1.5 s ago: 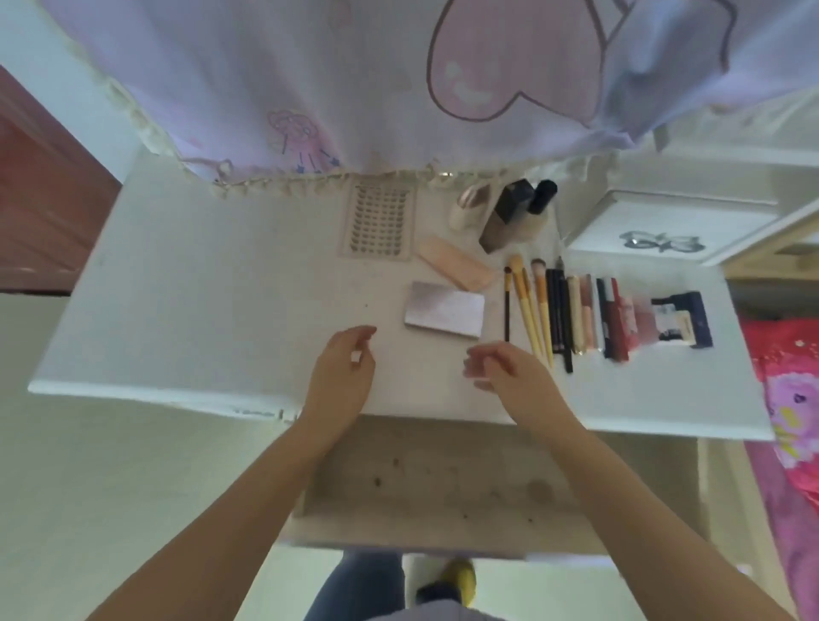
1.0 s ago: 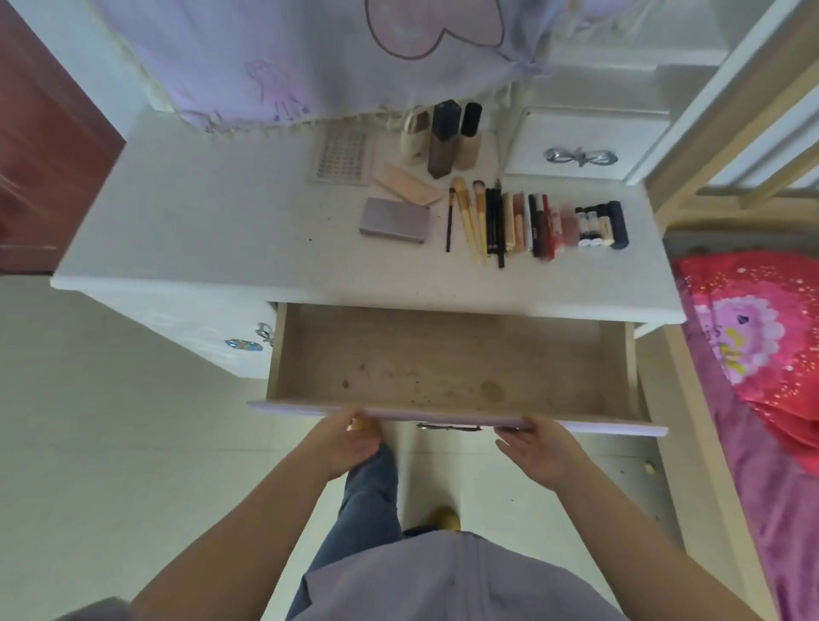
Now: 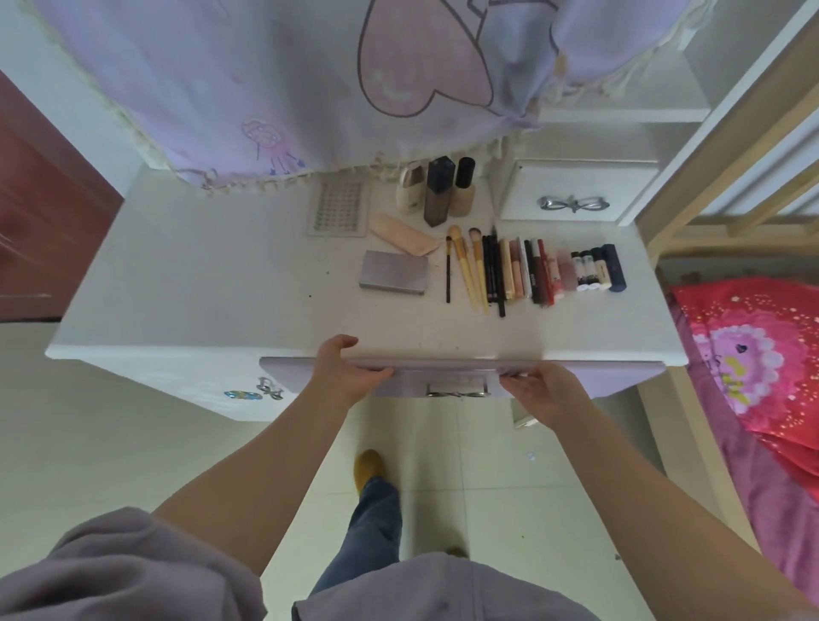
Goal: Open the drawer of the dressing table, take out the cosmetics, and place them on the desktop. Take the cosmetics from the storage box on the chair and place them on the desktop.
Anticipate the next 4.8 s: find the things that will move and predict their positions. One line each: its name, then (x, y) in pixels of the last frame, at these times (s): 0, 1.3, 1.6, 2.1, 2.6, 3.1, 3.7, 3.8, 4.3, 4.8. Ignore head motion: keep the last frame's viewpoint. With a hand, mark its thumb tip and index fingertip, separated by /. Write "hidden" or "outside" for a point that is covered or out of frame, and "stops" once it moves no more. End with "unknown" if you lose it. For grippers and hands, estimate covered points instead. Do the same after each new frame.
left hand: (364, 343)/(366, 354) (540, 503)/(543, 460) outside outside outside unknown
right hand: (518, 382)/(511, 365) (585, 548)/(641, 549) outside outside outside unknown

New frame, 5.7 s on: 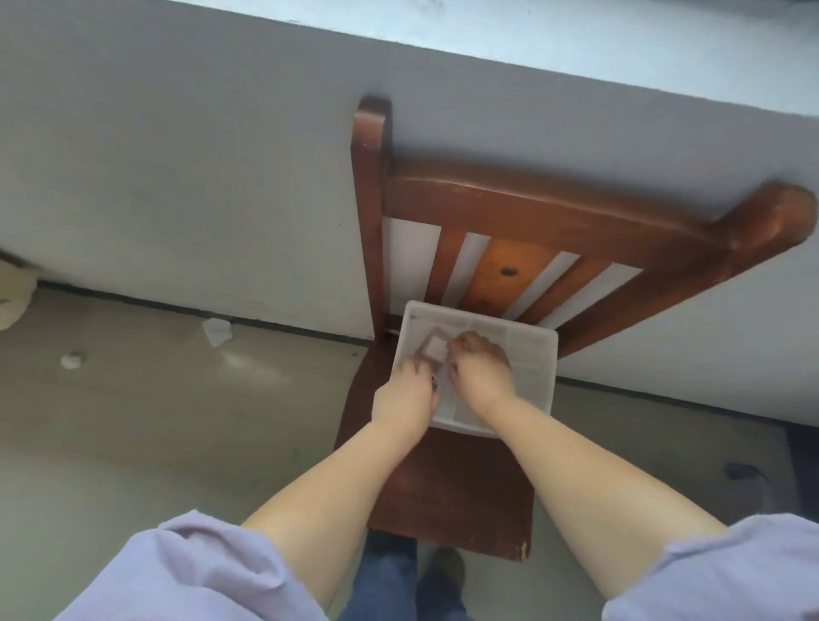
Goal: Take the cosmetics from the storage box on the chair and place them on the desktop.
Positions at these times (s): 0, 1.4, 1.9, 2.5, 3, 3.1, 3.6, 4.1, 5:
pink square blush compact: (435, 347) outside outside hidden hidden hidden hidden hidden hidden
small clear square case: (436, 347) (379, 600) hidden hidden hidden hidden hidden hidden hidden
left hand: (435, 384)/(421, 361) outside outside unknown
right hand: (452, 362)/(449, 343) outside/(391, 591) outside unknown

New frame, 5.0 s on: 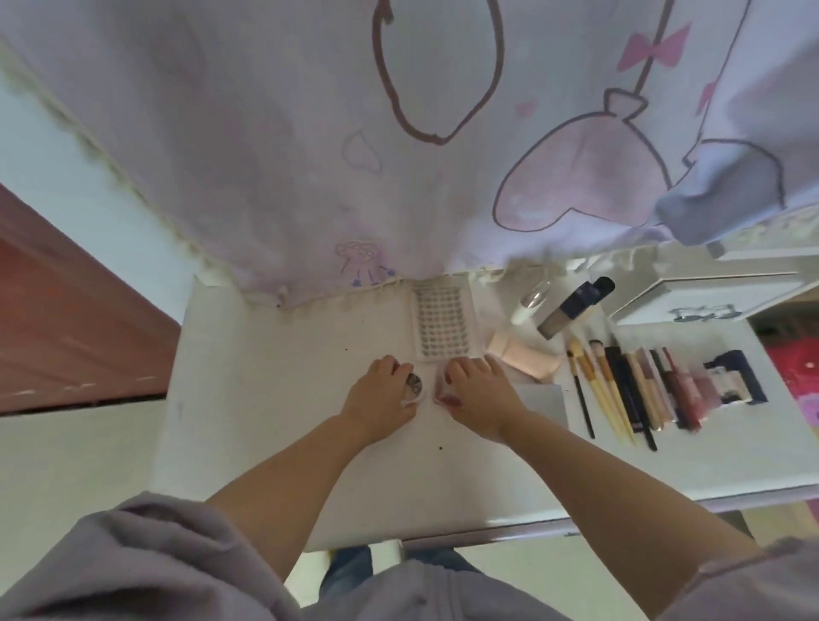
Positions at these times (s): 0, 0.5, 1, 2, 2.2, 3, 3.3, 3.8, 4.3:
small clear square case: hidden (454, 383) (432, 434) hidden hidden hidden hidden hidden hidden
left hand: (417, 397)/(410, 360) (379, 413)/(368, 386) (384, 411)/(375, 369) outside outside unknown
right hand: (444, 396)/(450, 375) (457, 402)/(467, 390) (438, 465)/(450, 444) outside outside unknown

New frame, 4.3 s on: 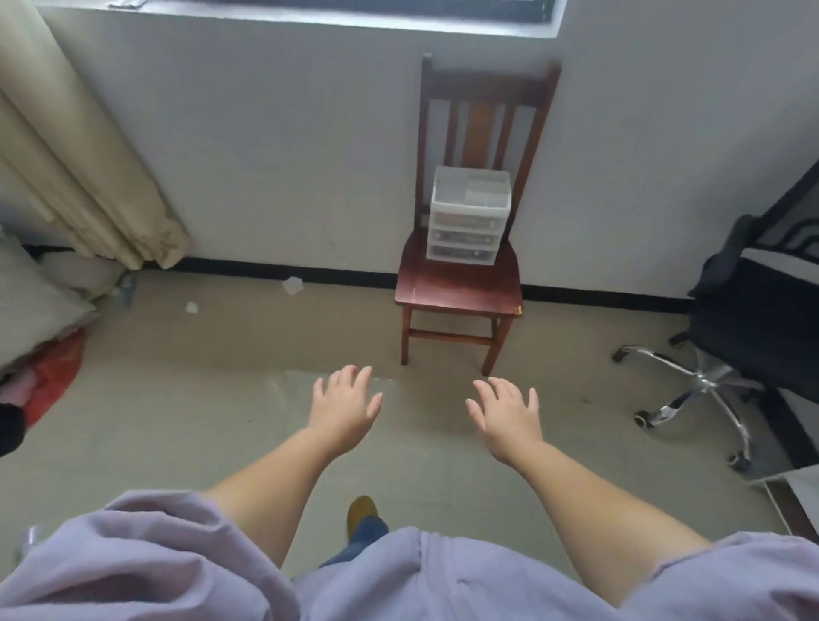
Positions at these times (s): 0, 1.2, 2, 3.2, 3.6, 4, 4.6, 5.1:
rounded pink compact: hidden hidden (454, 216) (447, 243) (445, 230) (409, 219) (377, 346) outside
clear palette with reddish-pink shades: hidden hidden (478, 220) (483, 249) (475, 231) (436, 218) (381, 308) outside
left hand: (378, 391)/(366, 365) (446, 206)/(448, 210) (448, 220)/(452, 219) (454, 237)/(454, 235) (453, 225)/(450, 226) (416, 220)/(406, 213) (394, 341)/(353, 342) outside
right hand: (472, 398)/(477, 380) (469, 224)/(468, 222) (478, 232)/(470, 232) (484, 244)/(482, 236) (473, 226)/(477, 226) (440, 217)/(435, 212) (395, 302)/(370, 307) outside

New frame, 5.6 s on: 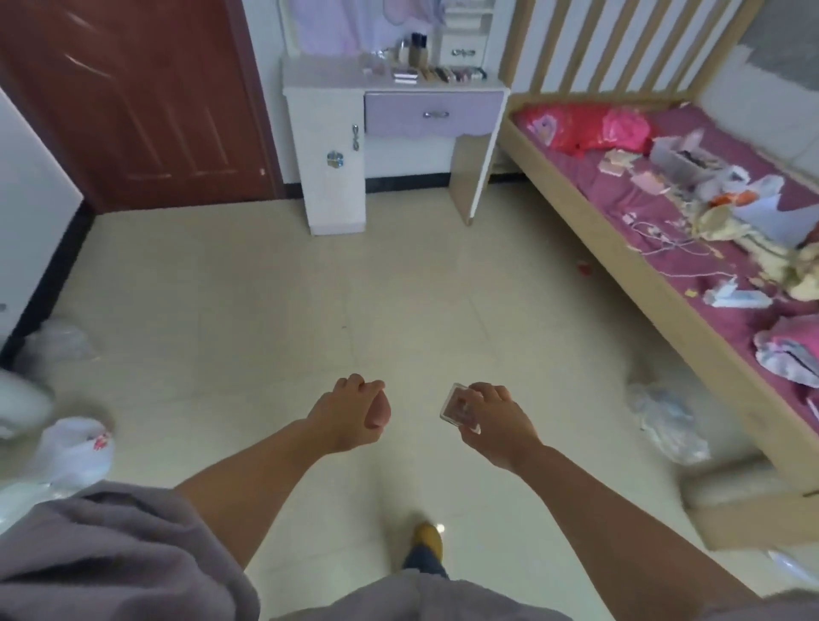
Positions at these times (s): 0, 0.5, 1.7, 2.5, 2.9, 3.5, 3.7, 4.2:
rounded pink compact: (377, 408) (340, 256) (335, 79) (340, 65) (340, 61) (333, 51) (333, 51) hidden
clear palette with reddish-pink shades: (458, 406) (392, 245) (366, 77) (351, 61) (351, 59) (349, 51) (349, 51) hidden
left hand: (380, 426)/(381, 381) (347, 261)/(337, 236) (341, 81)/(332, 69) (340, 66)/(338, 59) (342, 62)/(338, 50) (361, 57)/(363, 61) (382, 66)/(391, 70) (377, 135)/(398, 141)
right hand: (463, 422)/(458, 390) (397, 253)/(390, 238) (369, 81)/(366, 76) (354, 63)/(349, 59) (352, 60)/(351, 58) (377, 54)/(386, 65) (397, 81)/(406, 87) (378, 149)/(391, 159)

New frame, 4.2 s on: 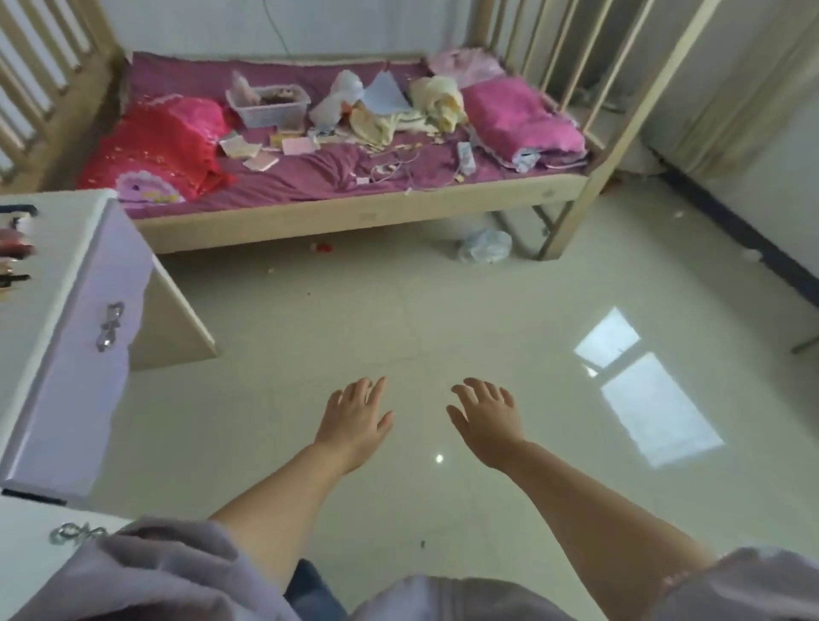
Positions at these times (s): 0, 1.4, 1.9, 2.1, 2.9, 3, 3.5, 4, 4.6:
left hand: (396, 405)/(384, 372) outside outside outside outside outside outside outside outside
right hand: (450, 403)/(453, 385) outside outside outside outside outside outside outside outside

